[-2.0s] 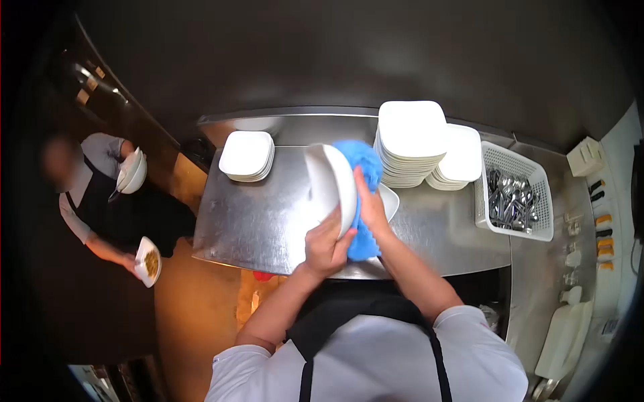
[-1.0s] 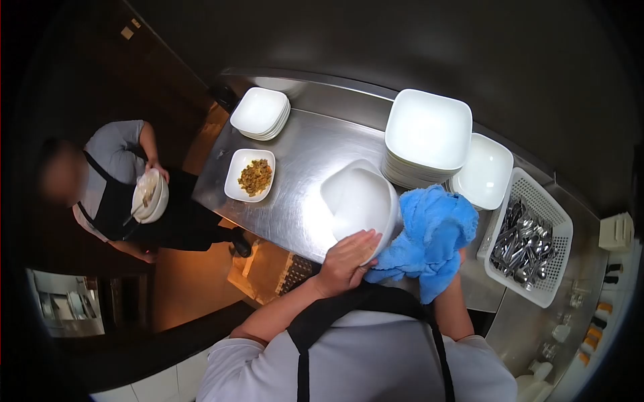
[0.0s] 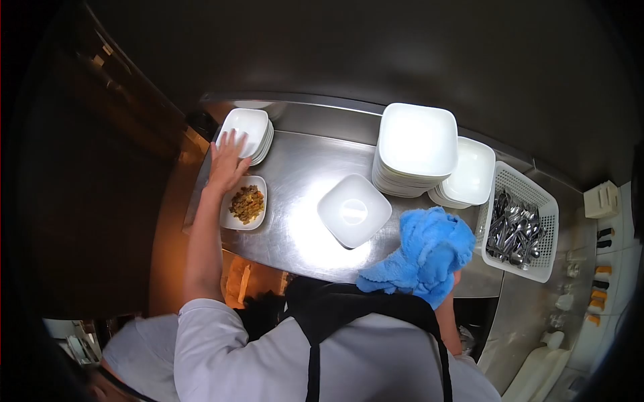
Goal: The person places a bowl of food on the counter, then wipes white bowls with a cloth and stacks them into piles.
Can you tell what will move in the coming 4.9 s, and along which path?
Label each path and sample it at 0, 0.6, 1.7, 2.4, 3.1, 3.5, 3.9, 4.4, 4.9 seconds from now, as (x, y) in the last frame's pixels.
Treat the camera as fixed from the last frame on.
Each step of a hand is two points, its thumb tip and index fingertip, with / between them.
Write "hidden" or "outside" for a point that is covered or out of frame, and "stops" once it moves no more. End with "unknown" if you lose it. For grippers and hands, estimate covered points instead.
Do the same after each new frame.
blue cloth: (428, 253) (422, 240) (272, 189) (272, 189) (272, 189) (272, 189) (287, 187) (257, 182) (250, 181)
white bowl of food: (245, 203) (250, 201) (267, 239) (516, 369) stops
white square bowl: (243, 133) (180, 124) stops
white square bowl: (354, 210) (354, 210) hidden hidden hidden hidden hidden (294, 192) (284, 182)
left hand: (245, 156)/(241, 137) (228, 197)/(230, 202) (152, 179)/(180, 169) (216, 180)/(243, 177) (278, 187)/(300, 187) (207, 167)/(220, 156) (226, 219)/(224, 188) (222, 237)/(202, 174) (245, 246)/(231, 197)
right hand: (460, 262)/(441, 236) (432, 268)/(429, 235) (269, 291)/(270, 266) (514, 385)/(503, 376) (511, 384)/(494, 384) (454, 370)/(457, 372) (208, 222)/(238, 179) (193, 213)/(222, 178) (197, 211)/(229, 187)

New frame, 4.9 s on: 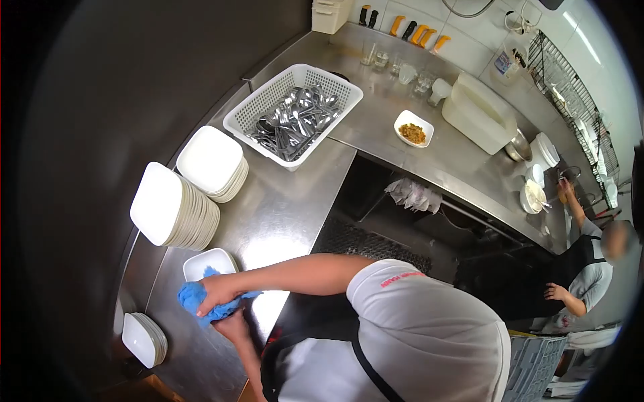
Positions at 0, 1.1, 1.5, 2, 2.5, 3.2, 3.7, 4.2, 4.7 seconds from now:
blue cloth: (201, 298) (209, 281) (239, 256) (226, 254) (213, 304) (210, 286) (212, 256) (198, 316) (216, 301)
white square bowl: (208, 267) (205, 275) (203, 278) (189, 289) (147, 317) (181, 354) (197, 351) (165, 350) (131, 344)
left hand: (242, 299)/(204, 297) (229, 285)/(222, 277) (229, 295)/(223, 289) (202, 311)/(202, 303) (185, 336)/(180, 327) (208, 352)/(198, 344) (229, 368)/(215, 359) (206, 350)/(196, 345) (162, 356)/(153, 347)
right hand: (204, 317)/(196, 294) (226, 243)/(199, 264) (288, 225)/(243, 242) (256, 293)/(237, 241) (201, 356)/(169, 322) (170, 306)/(172, 309) (172, 271)/(171, 276) (190, 368)/(160, 345) (171, 310)/(174, 322)

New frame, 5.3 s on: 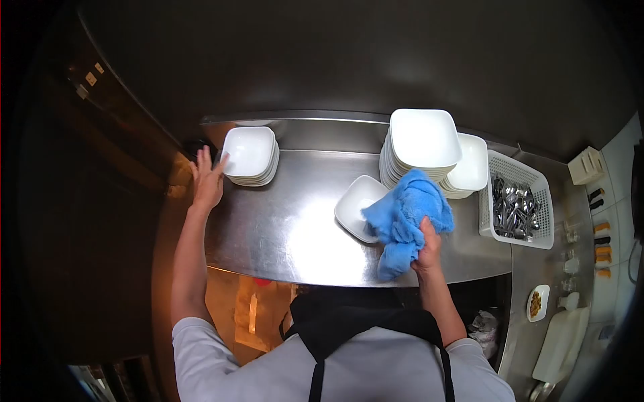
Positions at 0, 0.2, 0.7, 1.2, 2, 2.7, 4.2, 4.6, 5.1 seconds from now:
blue cloth: (408, 216) (388, 196) (345, 202) (357, 210) (453, 216) (374, 214) (349, 202) (340, 199) (378, 196)
white square bowl: (358, 206) (358, 206) (374, 197) (388, 203) (369, 213) (369, 197) (259, 152) stops
white square bowl: hidden hidden hidden hidden hidden hidden (370, 212) (353, 215) (346, 213)
left hand: (218, 173)/(225, 155) (293, 207)/(271, 178) (361, 248)/(331, 207) (363, 240)/(325, 202) (368, 243)/(369, 234) (366, 237)/(365, 228) (338, 240)/(318, 216) (344, 242)/(317, 214) (335, 240)/(329, 208)
right hand: (421, 218)/(412, 205) (369, 216)/(389, 182) (344, 218)/(344, 193) (366, 192)/(350, 195) (484, 219)/(463, 199) (369, 232)/(380, 202) (326, 232)/(342, 202) (328, 225)/(339, 195) (407, 183)/(383, 177)

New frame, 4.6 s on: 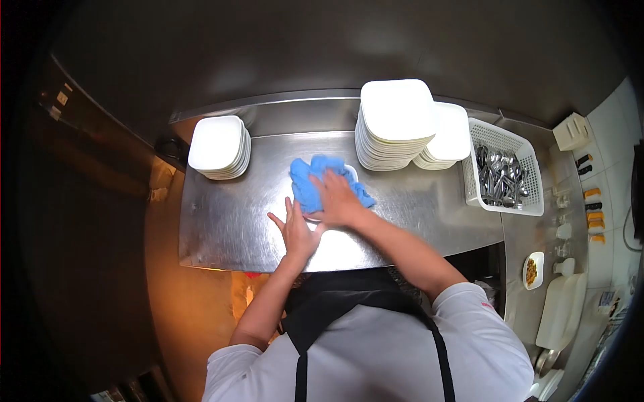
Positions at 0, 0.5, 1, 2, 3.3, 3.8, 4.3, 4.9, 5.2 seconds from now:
blue cloth: (317, 181) (354, 175) (346, 205) (345, 200) (396, 88) (489, 97) (529, 132) (450, 111) (404, 121)
white square bowl: (332, 196) (324, 195) (361, 161) (233, 134) (215, 141) stops
white square bowl: (399, 111) (399, 111) (399, 111) (399, 111) (399, 111) (399, 111) (408, 104) (442, 64) (360, 81)
left hand: (326, 225)/(295, 199) (317, 224)/(307, 192) (347, 219)/(349, 204) (239, 170)/(243, 161) (416, 139)/(355, 98) (418, 138)/(413, 118) (418, 130)/(415, 122) (434, 144)/(433, 129) (382, 139)/(377, 139)
right hand: (307, 210)/(315, 177) (383, 158)/(358, 155) (356, 219)/(370, 192) (370, 183)/(347, 178) (388, 112)/(395, 83) (530, 83)/(497, 64) (562, 154)/(545, 127) (443, 145)/(464, 102) (395, 120)/(398, 92)

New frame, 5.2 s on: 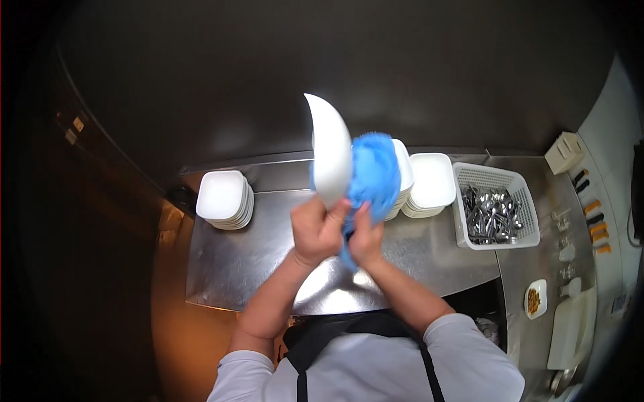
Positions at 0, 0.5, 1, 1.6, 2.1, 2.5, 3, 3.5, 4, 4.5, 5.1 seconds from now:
blue cloth: (370, 181) (306, 250) (374, 195) (370, 152) (367, 151) (457, 148) (407, 177) (348, 151) (343, 144) (341, 155) (390, 179)
white square bowl: (330, 151) (281, 173) (219, 194) (219, 194) (219, 194) (219, 194) (219, 194) (219, 194) (219, 194) (219, 194) hidden
white square bowl: (401, 166) (401, 166) (401, 166) (401, 166) (401, 166) (371, 167) (414, 137) (331, 215) (302, 205) (286, 204) (214, 190)
left hand: (348, 200)/(345, 199) (289, 218)/(296, 200) (220, 218)/(223, 212) (388, 202)/(363, 174) (389, 195)/(346, 160) (380, 207)/(371, 192) (404, 203)/(411, 190) (337, 229)/(343, 221) (280, 225)/(289, 195) (255, 233)/(265, 201) (230, 215)/(230, 198)
right hand: (360, 182)/(367, 156) (314, 191)/(289, 193) (409, 188)/(383, 173) (344, 174)/(365, 160) (351, 170)/(370, 158) (503, 136)/(467, 118) (393, 205)/(426, 169) (336, 187)/(347, 152) (327, 164)/(331, 155) (342, 160)/(339, 154) (418, 170)/(401, 155)

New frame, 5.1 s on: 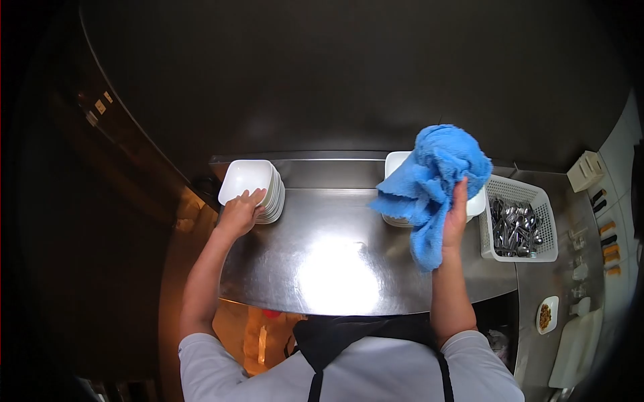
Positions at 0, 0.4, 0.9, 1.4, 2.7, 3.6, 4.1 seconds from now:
blue cloth: (435, 186) (428, 140) (395, 176) (412, 166) (375, 131) (439, 178) (394, 174)
white square bowl: (399, 167) (399, 167) (399, 167) (399, 167) (348, 197) (249, 183) (249, 183)
left hand: (263, 209)/(263, 192) (346, 215)/(319, 177) (422, 216)/(398, 185) (424, 208)/(388, 172) (362, 250)/(363, 236) (239, 208)/(229, 183) (421, 218)/(410, 194)
right hand: (463, 180)/(446, 163) (414, 165)/(430, 142) (395, 188)/(395, 178) (426, 148)/(406, 156) (382, 145)/(365, 146) (454, 185)/(450, 170) (382, 190)/(401, 178)

